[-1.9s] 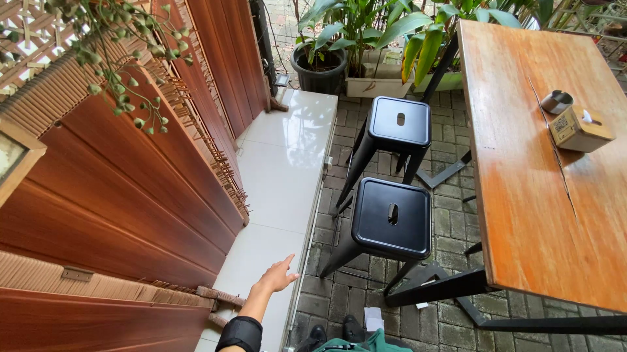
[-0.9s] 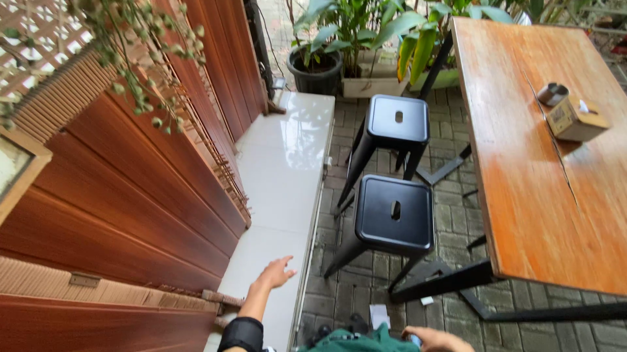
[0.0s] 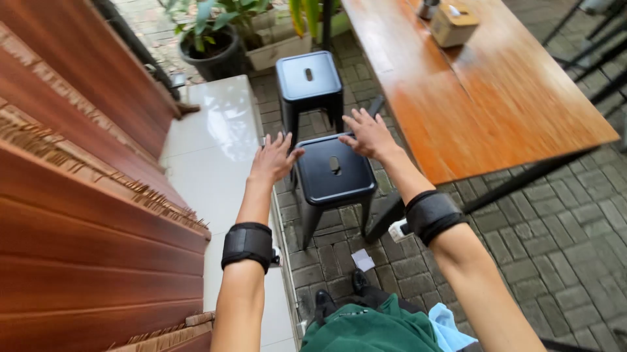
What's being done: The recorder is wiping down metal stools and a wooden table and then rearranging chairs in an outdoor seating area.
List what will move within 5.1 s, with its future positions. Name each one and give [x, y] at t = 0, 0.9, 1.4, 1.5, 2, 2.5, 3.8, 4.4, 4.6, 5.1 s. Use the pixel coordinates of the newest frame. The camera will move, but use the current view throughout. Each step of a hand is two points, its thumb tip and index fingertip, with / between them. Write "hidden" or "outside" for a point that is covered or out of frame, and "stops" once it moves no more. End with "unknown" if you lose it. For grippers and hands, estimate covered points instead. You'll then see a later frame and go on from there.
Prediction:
left hand: [304, 151]/[289, 132] [472, 101]/[452, 92] outside/[593, 58] outside/[608, 56] outside outside/[626, 42] outside outside outside outside
right hand: [342, 138]/[346, 115] [495, 103]/[505, 90] outside outside outside outside outside outside outside outside

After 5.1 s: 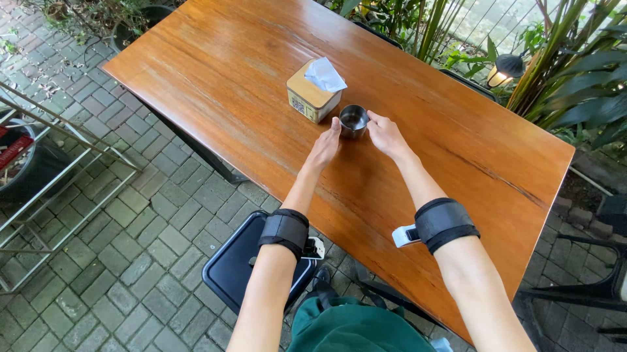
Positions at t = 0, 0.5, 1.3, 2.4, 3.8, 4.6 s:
round steel ashtray: [354, 121] [356, 135] [356, 135] [356, 135] hidden hidden
tissue box with wooden lid: [315, 93] [315, 93] [325, 106] [307, 111] hidden hidden
left hand: [336, 118]/[340, 132] [315, 122]/[326, 138] [307, 118]/[316, 118] [269, 183]/[251, 173] outside/[257, 350] outside
right hand: [371, 122]/[370, 111] [388, 104]/[387, 94] [359, 93]/[356, 92] [344, 131]/[348, 105] [317, 310]/[305, 273] [532, 346]/[507, 305]

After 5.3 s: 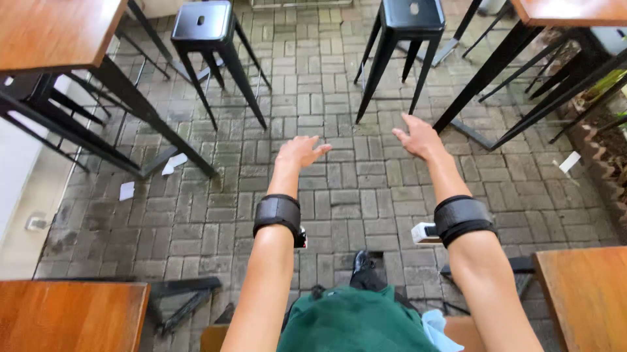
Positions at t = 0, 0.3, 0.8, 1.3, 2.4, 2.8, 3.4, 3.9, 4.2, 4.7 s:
black metal chair with lighter wooden seat: [216, 338] [216, 338] [216, 338] [216, 338] [216, 338] [216, 338] outside [281, 338] [274, 337] [251, 329]
left hand: [331, 144]/[316, 135] [326, 149]/[311, 141] [331, 163]/[314, 154] [326, 214]/[303, 204] [312, 350]/[297, 339] outside [348, 346]/[330, 351] [358, 338]/[358, 338] [348, 334]/[346, 335] [320, 325]/[319, 327]
right hand: [395, 127]/[406, 110] [396, 143]/[407, 123] [414, 149]/[421, 128] [407, 157]/[406, 132] [379, 281]/[375, 252] [385, 328]/[392, 283] [369, 313]/[377, 284] [374, 308]/[370, 295] [358, 306]/[356, 296] [325, 298]/[322, 286]

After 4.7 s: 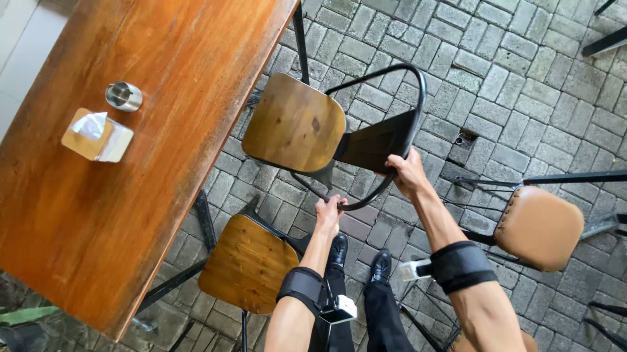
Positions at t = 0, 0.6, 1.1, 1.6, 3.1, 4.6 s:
black metal chair with lighter wooden seat: [318, 131] [313, 143] [318, 138] [321, 146] [317, 133] [317, 133]
left hand: [337, 196]/[334, 197] [335, 205]/[331, 207] [339, 205]/[336, 207] [330, 196]/[317, 190] outside/[278, 341] [271, 348]/outside
right hand: [388, 159]/[389, 148] [382, 170]/[382, 159] [386, 174]/[389, 164] [401, 169]/[413, 159] outside/[373, 339] [304, 347]/[306, 345]

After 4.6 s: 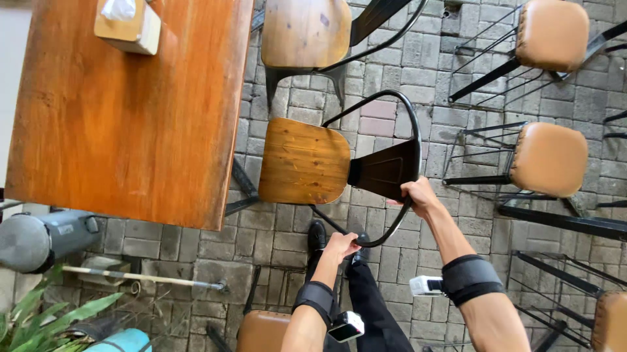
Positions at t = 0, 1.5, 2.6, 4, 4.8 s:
black metal chair with amber wooden seat: [328, 166] [322, 146] [308, 150] stops
light blue cloth: hidden hidden [424, 319] [317, 203] [190, 204]
left hand: [356, 235]/[356, 241] [342, 215]/[339, 222] [248, 281]/[240, 269] [228, 241]/[221, 231] [191, 221]/[185, 212]
right hand: [399, 191]/[400, 188] [399, 152]/[394, 158] [419, 316]/[417, 313] [319, 174]/[320, 162] [220, 221]/[206, 204]

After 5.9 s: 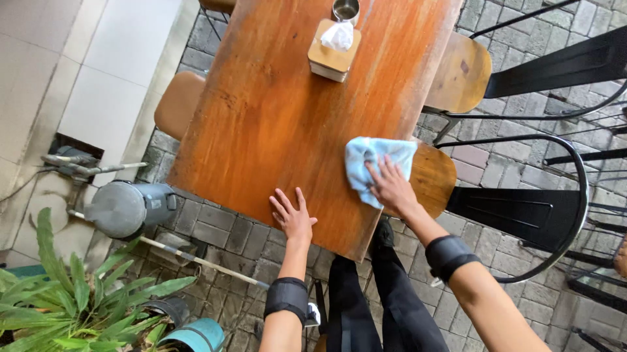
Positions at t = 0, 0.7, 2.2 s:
light blue cloth: [377, 168] [384, 156] [369, 178]
right hand: [367, 191]/[362, 165] [374, 177]/[374, 152] [364, 199]/[360, 175]

